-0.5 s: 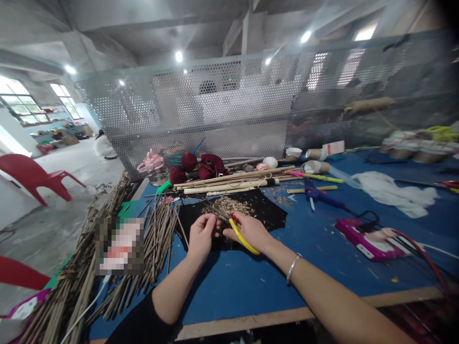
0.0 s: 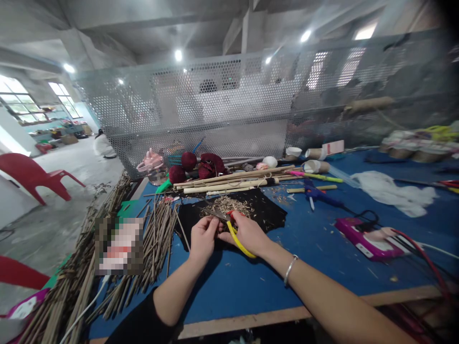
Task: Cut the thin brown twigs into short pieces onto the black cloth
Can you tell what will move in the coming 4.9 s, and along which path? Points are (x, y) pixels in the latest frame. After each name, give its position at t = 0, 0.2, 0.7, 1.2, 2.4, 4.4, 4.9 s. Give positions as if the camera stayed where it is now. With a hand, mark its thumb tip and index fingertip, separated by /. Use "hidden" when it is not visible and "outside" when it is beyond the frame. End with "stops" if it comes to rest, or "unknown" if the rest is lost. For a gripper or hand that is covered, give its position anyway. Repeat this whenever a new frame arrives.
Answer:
yellow-handled scissors: (231, 226) (231, 226) (230, 226) (230, 226) (229, 227) hidden (265, 197)
left hand: (219, 219)/(220, 221) (219, 219)/(221, 221) (217, 217)/(219, 221) (215, 217)/(217, 223) (213, 217)/(216, 221) (270, 248)/(267, 254) (258, 229)/(255, 229)

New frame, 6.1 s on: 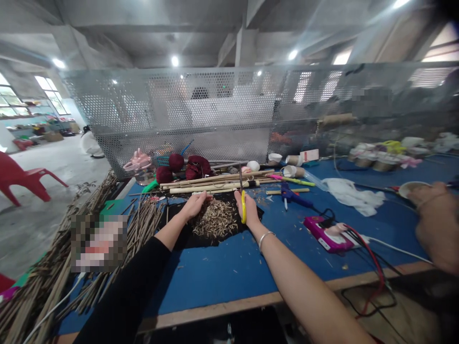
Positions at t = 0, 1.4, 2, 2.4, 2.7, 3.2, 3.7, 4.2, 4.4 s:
yellow-handled scissors: (242, 197) (228, 205) (216, 215) stops
thin brown twig: hidden (182, 223) (202, 233) (205, 235) (203, 234) (202, 238) stops
left hand: (208, 192)/(213, 197) (187, 204)/(188, 201) (205, 217)/(208, 215) (207, 218)/(209, 216) (206, 218)/(207, 216) (204, 218)/(207, 213) (205, 218)/(208, 213) (202, 216)/(206, 212) (202, 216)/(207, 215)
right hand: (236, 192)/(240, 203) (218, 205)/(227, 209) (206, 226)/(212, 215) (204, 225)/(213, 221) (204, 222)/(214, 223) (206, 224)/(214, 217) (205, 225)/(214, 218) (206, 222)/(215, 222) (207, 225)/(214, 219)

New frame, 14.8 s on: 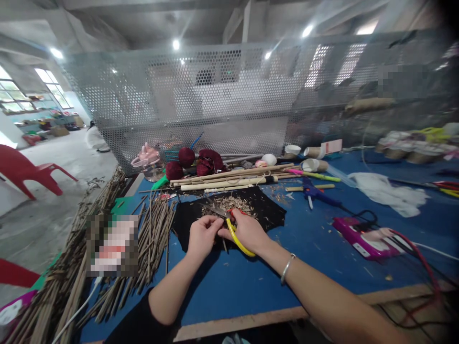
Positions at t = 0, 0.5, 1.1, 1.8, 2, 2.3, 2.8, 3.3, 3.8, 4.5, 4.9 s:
yellow-handled scissors: (229, 224) (230, 222) (230, 222) (229, 224) (229, 223) (230, 221) (264, 197) (254, 203) (260, 202) (256, 202) (250, 201)
thin brown twig: (223, 239) (221, 238) (221, 236) (220, 230) (220, 232) (219, 232) (212, 207) (212, 207) (211, 207) (207, 208) (216, 222)
left hand: (222, 219)/(222, 225) (222, 217)/(220, 223) (220, 216)/(223, 221) (222, 219)/(225, 225) (221, 218)/(224, 224) (217, 215)/(220, 217) (213, 213)/(218, 214) (215, 214)/(219, 215) (215, 214)/(218, 218) (213, 213)/(213, 225) (230, 222)/(218, 225)
right hand: (220, 232)/(231, 221) (221, 227)/(233, 226) (223, 232)/(232, 221) (219, 232)/(230, 221) (219, 230)/(232, 224) (222, 225)/(235, 225) (252, 197)/(260, 202) (256, 215)/(255, 210) (255, 215)/(262, 210) (252, 215)/(256, 210) (234, 210)/(243, 206)

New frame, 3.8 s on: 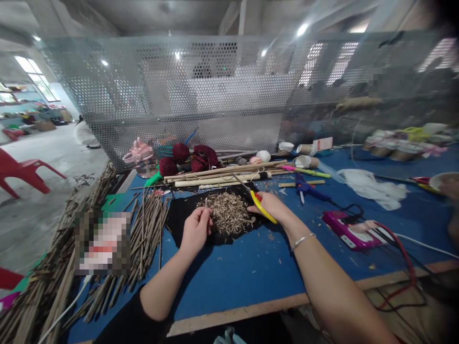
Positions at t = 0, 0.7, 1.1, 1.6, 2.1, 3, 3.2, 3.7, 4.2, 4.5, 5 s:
yellow-handled scissors: (254, 198) (250, 197) (244, 197) (237, 204) (233, 218) (229, 214) (228, 217) stops
thin brown twig: (206, 203) (201, 204) (210, 218) (192, 203) (198, 204) (206, 206) (207, 207) (213, 212) stops
left hand: (209, 210)/(212, 213) (207, 209)/(207, 220) (224, 217)/(213, 221) (211, 210)/(200, 216) unknown
right hand: (249, 210)/(256, 205) (246, 210)/(250, 205) (229, 205)/(237, 201) (226, 212)/(237, 213) (224, 229)/(236, 229) (221, 227)/(232, 218) (219, 231)/(227, 214) (218, 231)/(227, 218) (218, 223)/(229, 222) (218, 229)/(228, 215) (217, 234)/(226, 216)

